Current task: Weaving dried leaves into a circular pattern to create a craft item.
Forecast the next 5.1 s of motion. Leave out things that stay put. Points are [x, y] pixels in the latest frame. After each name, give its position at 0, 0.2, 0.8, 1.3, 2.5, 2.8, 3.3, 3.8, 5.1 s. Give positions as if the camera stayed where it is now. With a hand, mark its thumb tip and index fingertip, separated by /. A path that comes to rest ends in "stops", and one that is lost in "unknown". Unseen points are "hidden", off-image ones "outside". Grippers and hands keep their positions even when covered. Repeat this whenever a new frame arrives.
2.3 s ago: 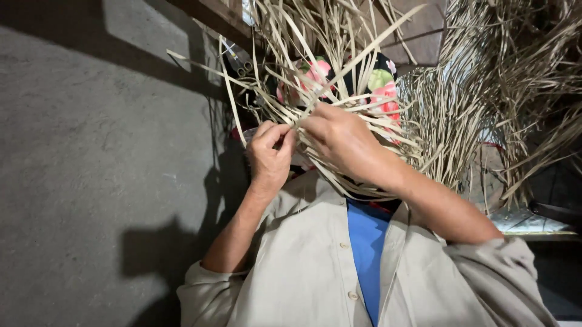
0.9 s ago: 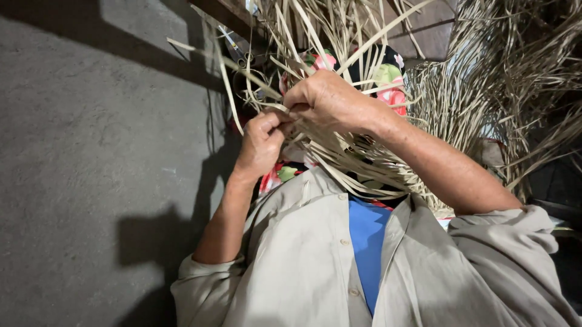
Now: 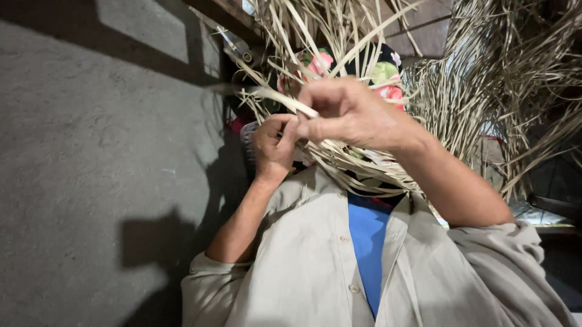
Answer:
left hand: [294, 117]/[298, 129] [295, 120]/[297, 126] [295, 119]/[297, 121] [303, 125]/[299, 131] [299, 117]/[298, 123] [307, 121]/[308, 120] [290, 115]/[295, 125] [304, 120]/[301, 122] [293, 112]/[287, 117]
right hand: [300, 136]/[292, 125] [310, 138]/[320, 134] [313, 137]/[313, 139] [288, 108]/[296, 113] [316, 133]/[316, 136] [301, 120]/[296, 123] [323, 128]/[327, 132] [307, 170]/[303, 154] [405, 121]/[412, 130]

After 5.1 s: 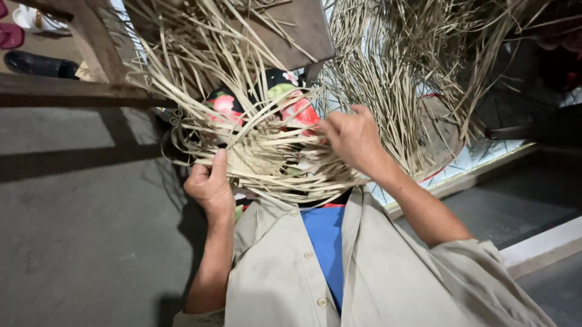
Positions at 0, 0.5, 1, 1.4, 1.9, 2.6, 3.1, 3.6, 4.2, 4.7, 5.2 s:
single dried leaf strip: hidden [291, 34] [266, 37] [284, 27] outside [219, 177] [215, 164] [227, 190] [247, 165] [237, 160] [226, 153]
left hand: [220, 155]/[217, 162] [220, 159]/[216, 165] [220, 159]/[218, 165] [220, 153]/[210, 183] [221, 156]/[220, 171] [244, 169]/[237, 168] [210, 184]/[225, 170] [145, 134]/[154, 139] [111, 127]/[120, 133] [228, 165]/[229, 158] [215, 185]/[218, 185]
right hand: [317, 127]/[328, 132] [318, 62]/[312, 58] [272, 57]/[275, 56] [280, 14]/[280, 2] outside [248, 175]/[242, 175] [281, 179]/[278, 181] [347, 264]/[334, 264] [424, 217]/[403, 171] [251, 165]/[257, 166] [259, 98]/[266, 101]

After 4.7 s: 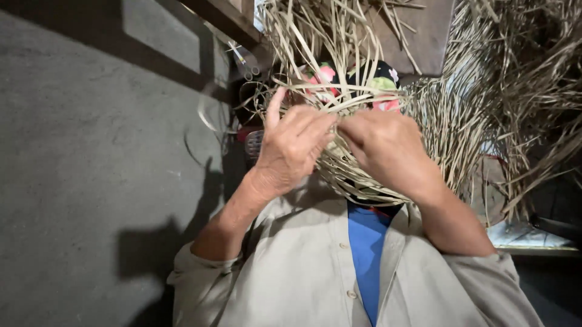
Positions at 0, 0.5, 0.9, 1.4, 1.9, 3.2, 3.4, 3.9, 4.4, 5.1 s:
partly woven dried-leaf craft: [336, 136] [332, 136] [321, 137] [323, 141] [322, 142] [324, 144] [323, 143] [321, 144] [319, 137] [330, 137]
single dried leaf strip: [335, 123] [318, 114] [302, 115] hidden hidden hidden hidden hidden hidden hidden
left hand: [326, 124]/[329, 118] [302, 137]/[302, 140] [287, 126]/[288, 129] [294, 129]/[292, 133] [291, 127]/[288, 134] [292, 127]/[296, 127] [291, 124]/[294, 127] [295, 125]/[297, 129] [294, 119]/[298, 130] [301, 119]/[298, 133]
right hand: [345, 133]/[350, 136] [368, 78]/[374, 83] [333, 126]/[330, 124] [309, 139]/[311, 137] [305, 126]/[290, 120] [304, 137]/[301, 131] [303, 141]/[305, 137] [301, 122]/[307, 123] [325, 166]/[327, 164] [398, 158]/[392, 154]

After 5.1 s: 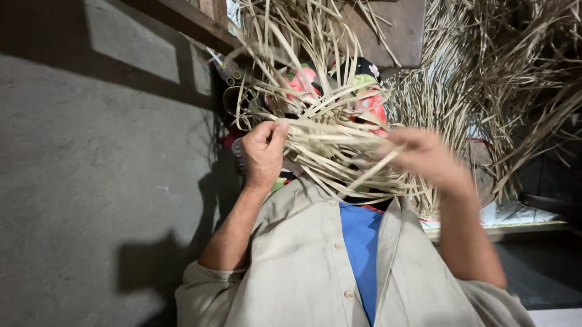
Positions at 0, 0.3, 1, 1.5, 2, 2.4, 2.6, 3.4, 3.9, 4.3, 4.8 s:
partly woven dried-leaf craft: [316, 138] [320, 139] [313, 137] [330, 111] [321, 116] [320, 128] [315, 132] [312, 138] [310, 135] [316, 132] [318, 129]
left hand: [284, 125]/[282, 139] [283, 127]/[284, 141] [220, 109]/[232, 117] [308, 102]/[303, 95] [298, 101]/[291, 90] [283, 145]/[286, 141] [290, 153]/[286, 150] [290, 163]/[290, 161] [289, 161]/[289, 162] [298, 154]/[294, 156] [298, 149]/[294, 145]
right hand: [384, 155]/[377, 151] [468, 143]/[486, 129] [309, 174]/[306, 134] [320, 158]/[353, 98] [347, 162]/[337, 118] [340, 165]/[334, 127] [339, 165]/[332, 127] [303, 172]/[309, 167] [300, 154]/[289, 146] [302, 159]/[304, 144] [303, 152]/[295, 145]

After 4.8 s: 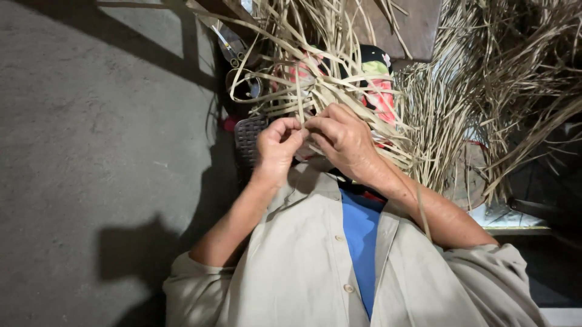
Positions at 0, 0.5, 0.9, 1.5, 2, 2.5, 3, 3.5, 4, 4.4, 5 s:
left hand: [307, 131]/[303, 127] [303, 128]/[304, 125] [304, 124]/[303, 130] [310, 123]/[301, 139] [310, 125]/[299, 141] [335, 175]/[348, 161] [302, 143]/[295, 136] [297, 142]/[298, 137] [295, 142]/[299, 137] [300, 146]/[301, 143] [303, 139]/[300, 144]
right hand: [313, 133]/[306, 125] [311, 129]/[309, 124] [303, 142]/[313, 134] [374, 89]/[354, 50] outside [334, 134]/[332, 125] [324, 153]/[322, 147] [304, 164]/[295, 157] [313, 158]/[306, 150] [323, 138]/[322, 137] [466, 99]/[546, 80]

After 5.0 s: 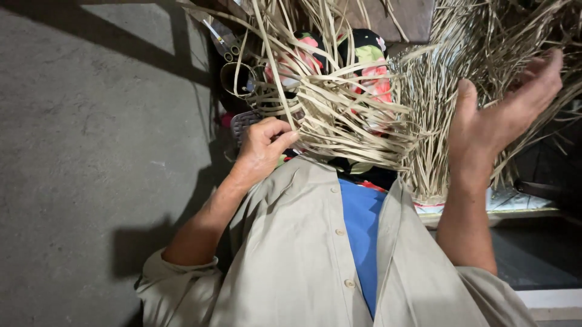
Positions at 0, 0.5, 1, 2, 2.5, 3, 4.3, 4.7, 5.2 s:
left hand: [296, 134]/[293, 138] [280, 140]/[282, 144] [290, 137]/[292, 137] [295, 138]/[298, 134] [298, 136]/[301, 133] [300, 132]/[297, 132] [304, 132]/[298, 128] [301, 128]/[297, 122] [294, 125]/[294, 123]
right hand: [460, 83]/[542, 59] [288, 132]/[290, 122] [290, 123]/[293, 122] [315, 147]/[317, 144] [309, 151]/[314, 152] [323, 124]/[305, 111] [317, 149]/[317, 143] [305, 132]/[295, 120] [297, 137]/[303, 127]

